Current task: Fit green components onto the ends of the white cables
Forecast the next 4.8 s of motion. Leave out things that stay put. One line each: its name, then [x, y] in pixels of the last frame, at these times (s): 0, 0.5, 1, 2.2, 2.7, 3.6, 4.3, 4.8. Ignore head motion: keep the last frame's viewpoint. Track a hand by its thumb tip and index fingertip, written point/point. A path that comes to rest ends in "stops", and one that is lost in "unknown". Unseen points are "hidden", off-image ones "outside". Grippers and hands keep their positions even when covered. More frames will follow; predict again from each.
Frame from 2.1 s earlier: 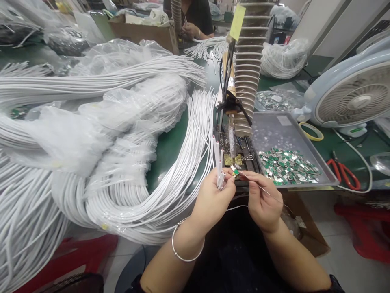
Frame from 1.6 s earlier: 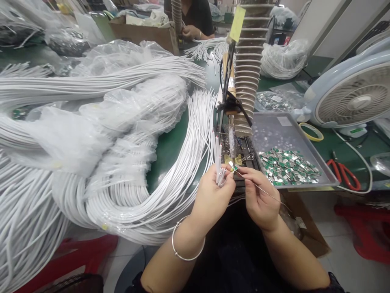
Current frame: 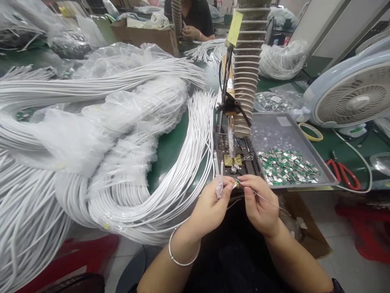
bunch of white cables: [220, 186] [208, 185] [203, 187] [219, 189] [208, 184] [213, 182] [220, 185] [220, 185]
thin solder wire: [258, 195] [266, 207] [241, 219] [247, 221] [262, 220] [290, 173] [270, 189] [264, 189]
green connector board: hidden hidden hidden hidden hidden hidden [248, 177] [240, 182]
left hand: [233, 183]/[235, 190] [224, 181]/[229, 187] [220, 180]/[224, 187] [233, 194]/[235, 196] [223, 185]/[222, 188] [232, 183]/[229, 187] [237, 183]/[233, 187] [236, 184]/[233, 190]
right hand: [247, 189]/[239, 187] [255, 202]/[246, 195] [222, 213]/[221, 213] [223, 214]/[223, 220] [247, 211]/[236, 210] [269, 161]/[264, 161] [253, 183]/[250, 181] [245, 183]/[244, 184]

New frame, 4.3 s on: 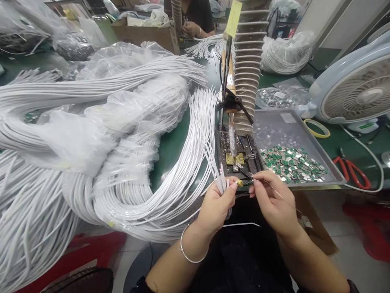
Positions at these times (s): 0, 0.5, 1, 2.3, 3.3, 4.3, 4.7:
bunch of white cables: [221, 184] [221, 184] [222, 184] [220, 178] [219, 176] [217, 173] [217, 173]
thin solder wire: [273, 189] [266, 188] [265, 189] [259, 192] [258, 189] [256, 185] [256, 186]
green connector board: [250, 176] [242, 181] [242, 181] [240, 174] [238, 170] [238, 167] [238, 167]
left hand: [239, 182]/[235, 186] [238, 183]/[235, 189] [240, 185]/[236, 190] [235, 177]/[232, 182] [235, 176]/[232, 180] [234, 171]/[231, 171] [234, 172]/[232, 172]
right hand: [256, 183]/[252, 180] [247, 182]/[246, 183] [247, 184]/[247, 184] [253, 186]/[244, 182] [249, 183]/[242, 179] [248, 179]/[240, 173] [248, 179]/[239, 174]

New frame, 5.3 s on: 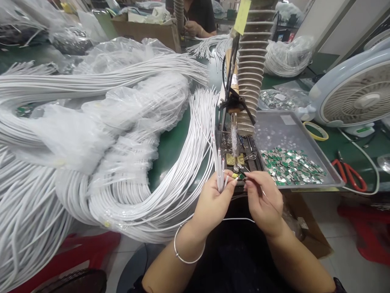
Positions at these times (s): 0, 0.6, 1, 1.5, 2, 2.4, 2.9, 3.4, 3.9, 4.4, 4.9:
bunch of white cables: [220, 180] [221, 179] [223, 175] [222, 172] [222, 170] [222, 170] [221, 180] [212, 192] [226, 204] [221, 196] [215, 182]
thin solder wire: [261, 189] [259, 194] [262, 186] [261, 187] [260, 185] [260, 185] [260, 192] [274, 206] [265, 213] [263, 211] [289, 184]
green connector board: [241, 176] [238, 176] [236, 171] [234, 165] [234, 163] [234, 163] [237, 176] hidden hidden hidden hidden
left hand: [235, 181]/[234, 184] [236, 182]/[235, 183] [236, 178]/[235, 180] [232, 174]/[230, 179] [231, 172]/[231, 177] [231, 173]/[231, 176] [234, 183]/[236, 184] [224, 191]/[231, 191] [244, 205]/[242, 215] [241, 199]/[237, 209] [233, 187]/[230, 189]
right hand: [250, 183]/[244, 176] [250, 184]/[240, 176] [254, 182]/[247, 177] [250, 180]/[241, 176] [248, 179]/[241, 174] [248, 178]/[240, 174] [250, 186]/[241, 183] [262, 200]/[254, 199] [249, 207]/[242, 205] [280, 215]/[275, 215] [287, 184]/[275, 178]

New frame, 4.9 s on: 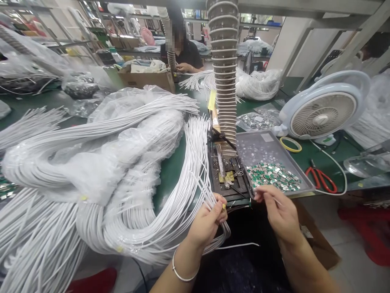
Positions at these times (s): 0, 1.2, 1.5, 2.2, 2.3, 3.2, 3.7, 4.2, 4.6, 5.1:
bunch of white cables: [210, 199] [211, 196] [210, 196] [211, 198] [211, 198] [210, 192] [211, 190] [211, 190] [211, 192] [211, 197]
thin solder wire: [266, 195] [271, 190] [255, 200] [247, 199] [246, 199] [242, 202] [241, 200] [241, 200] [241, 201] [247, 205]
green connector board: hidden [253, 183] [237, 192] [229, 194] [229, 194] [228, 188] [228, 185] [228, 185] [227, 186] [230, 196]
left hand: [224, 202]/[222, 204] [225, 193]/[223, 198] [226, 194]/[224, 196] [226, 196]/[226, 199] [227, 196]/[226, 199] [226, 191]/[225, 191] [225, 189]/[223, 192] [224, 188]/[223, 191] [225, 190]/[224, 195] [227, 197]/[225, 200]
right hand: [265, 194]/[255, 190] [257, 185]/[254, 184] [240, 196]/[239, 195] [233, 196]/[231, 196] [233, 196]/[231, 196] [238, 202]/[230, 197] [238, 199]/[230, 195] [237, 200]/[229, 195] [238, 202]/[231, 195] [236, 197]/[230, 194]

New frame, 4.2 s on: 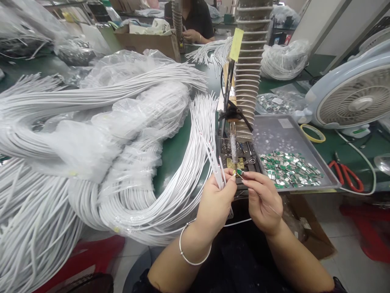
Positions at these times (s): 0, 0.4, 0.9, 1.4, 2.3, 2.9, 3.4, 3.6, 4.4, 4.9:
thin solder wire: [255, 191] [255, 192] [261, 198] [260, 190] [260, 186] [259, 191] [259, 190] [262, 189] [259, 189] [259, 190]
green connector board: [239, 173] [239, 174] [240, 185] [238, 177] [238, 173] [237, 180] [236, 176] [234, 173] stops
left hand: [234, 176]/[233, 179] [236, 179]/[233, 183] [236, 186]/[234, 190] [236, 178]/[232, 183] [232, 173]/[230, 178] [233, 178]/[231, 183] [234, 182]/[232, 187] [234, 180]/[231, 185] [234, 177]/[232, 179] [234, 177]/[232, 179]
right hand: [249, 190]/[241, 184] [250, 193]/[243, 185] [248, 188]/[240, 183] [243, 183]/[239, 179] [243, 180]/[238, 176] [242, 183]/[237, 181] [250, 183]/[247, 171] [252, 185]/[243, 181] [249, 184]/[241, 180] [247, 184]/[240, 180]

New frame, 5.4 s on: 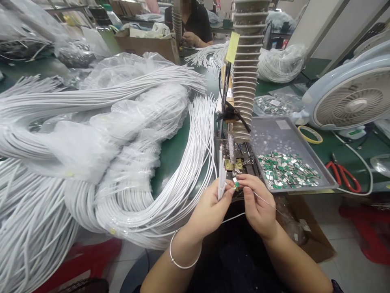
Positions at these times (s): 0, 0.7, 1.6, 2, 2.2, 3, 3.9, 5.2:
bunch of white cables: [221, 186] [211, 186] [214, 187] [215, 185] [216, 186] [218, 188] [217, 181] [218, 179]
thin solder wire: [259, 196] [293, 192] [294, 189] [265, 191] [262, 193] [257, 195] [255, 196] [253, 194]
green connector board: [236, 183] [244, 193] hidden hidden hidden hidden hidden hidden
green connector board: hidden hidden hidden [245, 179] [242, 182] [237, 184] [236, 176] [236, 174]
left hand: [235, 188]/[236, 192] [223, 185]/[228, 189] [232, 188]/[228, 193] [230, 184]/[231, 190] [232, 184]/[231, 190] [236, 188]/[233, 194] [232, 180]/[231, 184] [232, 178]/[231, 180]
right hand: [246, 189]/[236, 186] [278, 184]/[272, 178] [275, 177]/[271, 174] [254, 186]/[249, 184] [250, 188]/[245, 187] [244, 190]/[241, 187] [246, 190]/[239, 184] [245, 188]/[237, 182]

